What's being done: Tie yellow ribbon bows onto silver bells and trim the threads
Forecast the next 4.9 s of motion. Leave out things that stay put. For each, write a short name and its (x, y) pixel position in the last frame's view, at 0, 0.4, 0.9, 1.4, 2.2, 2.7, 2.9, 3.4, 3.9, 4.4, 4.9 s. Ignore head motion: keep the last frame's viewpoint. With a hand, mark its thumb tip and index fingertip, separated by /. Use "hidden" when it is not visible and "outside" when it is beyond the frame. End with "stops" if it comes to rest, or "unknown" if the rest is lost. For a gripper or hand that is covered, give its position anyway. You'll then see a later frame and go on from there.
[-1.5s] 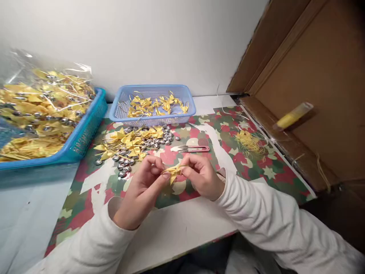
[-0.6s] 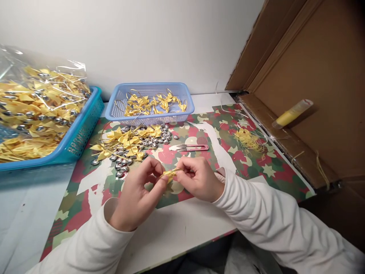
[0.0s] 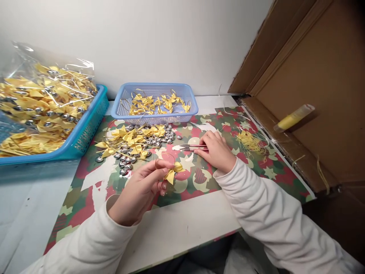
pink-handled thread snips: (194, 148) (198, 151) (189, 166) stops
left hand: (173, 169)/(171, 168) (172, 169)/(167, 173) (172, 172)/(167, 173) (172, 174)/(167, 176) (173, 174)/(169, 177) (173, 173)/(167, 175) (172, 172)/(166, 176) (172, 172)/(165, 177) stops
right hand: (195, 150)/(201, 147) (203, 152)/(203, 155) (190, 167)/(200, 168) (191, 167)/(200, 169) (191, 166)/(200, 170) (188, 171)/(198, 162) (187, 171)/(197, 163) stops

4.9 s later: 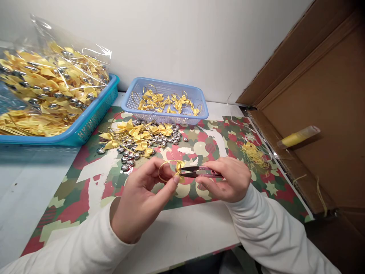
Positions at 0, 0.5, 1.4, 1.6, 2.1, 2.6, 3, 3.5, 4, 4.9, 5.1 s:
yellow ribbon bow with silver bell: (179, 168) (179, 168) (179, 169) (177, 167) (177, 167) (177, 167) (174, 166) (172, 165) (174, 164) (185, 170) (185, 170)
pink-handled thread snips: (199, 172) (199, 173) (198, 173) (196, 174) (197, 174) (198, 173) (195, 173) (193, 177) (207, 171) (194, 178) (194, 178)
left hand: (179, 175)/(171, 181) (178, 176)/(170, 181) (178, 176)/(170, 182) (175, 176)/(170, 182) (175, 178)/(170, 180) (176, 175)/(170, 177) (171, 179)/(167, 178) (170, 179)/(170, 180) (174, 171)/(165, 172) (183, 174)/(178, 173) (183, 175)/(179, 172)
right hand: (195, 178)/(204, 169) (196, 177)/(204, 170) (195, 179)/(203, 171) (194, 181)/(203, 173) (196, 178)/(204, 175) (196, 180)/(204, 171) (191, 181)/(199, 174) (189, 182)/(197, 177) (207, 177)/(206, 174) (193, 189)/(196, 179) (193, 188)/(197, 179)

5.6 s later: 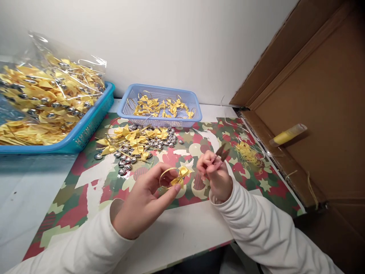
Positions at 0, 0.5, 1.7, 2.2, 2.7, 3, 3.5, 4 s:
pink-handled thread snips: (217, 158) (216, 161) (220, 174) (211, 183) (212, 176) stops
left hand: (180, 182)/(177, 180) (177, 179)/(173, 181) (172, 181)/(173, 175) (170, 180)/(176, 186) (172, 180)/(178, 184) (173, 176)/(176, 185) (173, 178)/(177, 183) (173, 186)/(177, 178)
right hand: (204, 166)/(211, 171) (189, 165)/(206, 170) (191, 170)/(210, 179) (185, 185)/(208, 190) (187, 175)/(204, 183) (186, 174)/(203, 182) (187, 179)/(202, 184) (186, 180)/(203, 184)

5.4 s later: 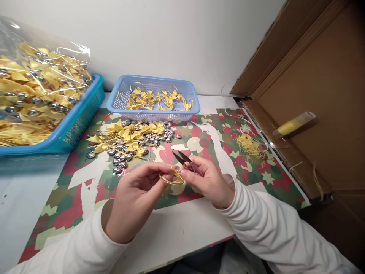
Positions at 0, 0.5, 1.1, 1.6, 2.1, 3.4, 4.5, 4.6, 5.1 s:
pink-handled thread snips: (189, 164) (190, 174) stops
left hand: (174, 174)/(175, 173) (166, 171)/(158, 177) (166, 173)/(158, 176) (166, 171)/(158, 176) (167, 172)/(158, 177) (174, 173)/(160, 175) (175, 173)/(163, 174) stops
right hand: (179, 171)/(187, 176) (190, 177)/(198, 182) (191, 175)/(197, 180) (192, 174)/(198, 180) (191, 176)/(197, 180) (188, 179)/(193, 172) (188, 181)/(193, 172) (188, 179)/(193, 172) (189, 177)/(194, 173)

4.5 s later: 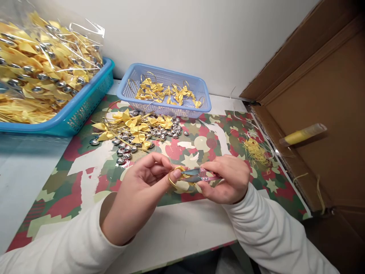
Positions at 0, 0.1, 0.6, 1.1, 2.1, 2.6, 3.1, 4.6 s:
yellow ribbon bow with silver bell: (182, 174) (184, 175) (183, 175) (184, 174) (185, 172) (188, 170) (190, 170) (186, 173)
pink-handled thread snips: (201, 175) (201, 174) (201, 175) (218, 157) (204, 187) (206, 191) (205, 192) (193, 151)
left hand: (185, 170)/(171, 170) (185, 171)/(172, 171) (185, 170)/(172, 171) (182, 169)/(170, 172) (185, 173)/(173, 175) (174, 173)/(172, 177) (177, 177)/(176, 180) (186, 174)/(178, 173)
right hand: (198, 180)/(202, 172) (198, 179)/(202, 172) (198, 176)/(203, 173) (211, 162)/(215, 161) (196, 180)/(191, 184) (201, 177)/(197, 182) (199, 177)/(197, 184) (198, 173)/(197, 164)

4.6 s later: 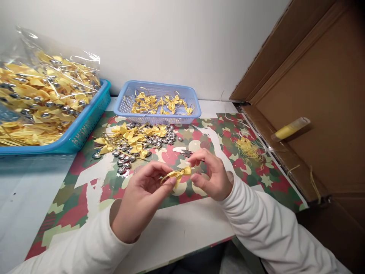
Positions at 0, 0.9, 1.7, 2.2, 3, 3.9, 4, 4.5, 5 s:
yellow ribbon bow with silver bell: (179, 175) (178, 173) (185, 187) (190, 81) hidden hidden hidden hidden hidden
left hand: (179, 176)/(172, 176) (169, 179)/(169, 184) (173, 198)/(181, 206) (162, 166)/(163, 170) (183, 207)/(182, 212) (181, 193)/(180, 200) (169, 172)/(169, 161) (141, 144)/(141, 161) (127, 149)/(156, 161)
right hand: (189, 174)/(189, 167) (186, 178)/(184, 182) (177, 182)/(180, 179) (188, 80)/(188, 85) (152, 129)/(149, 128) (163, 155)/(166, 158) (163, 154)/(166, 152) (187, 133)/(193, 131) (167, 160)/(168, 159)

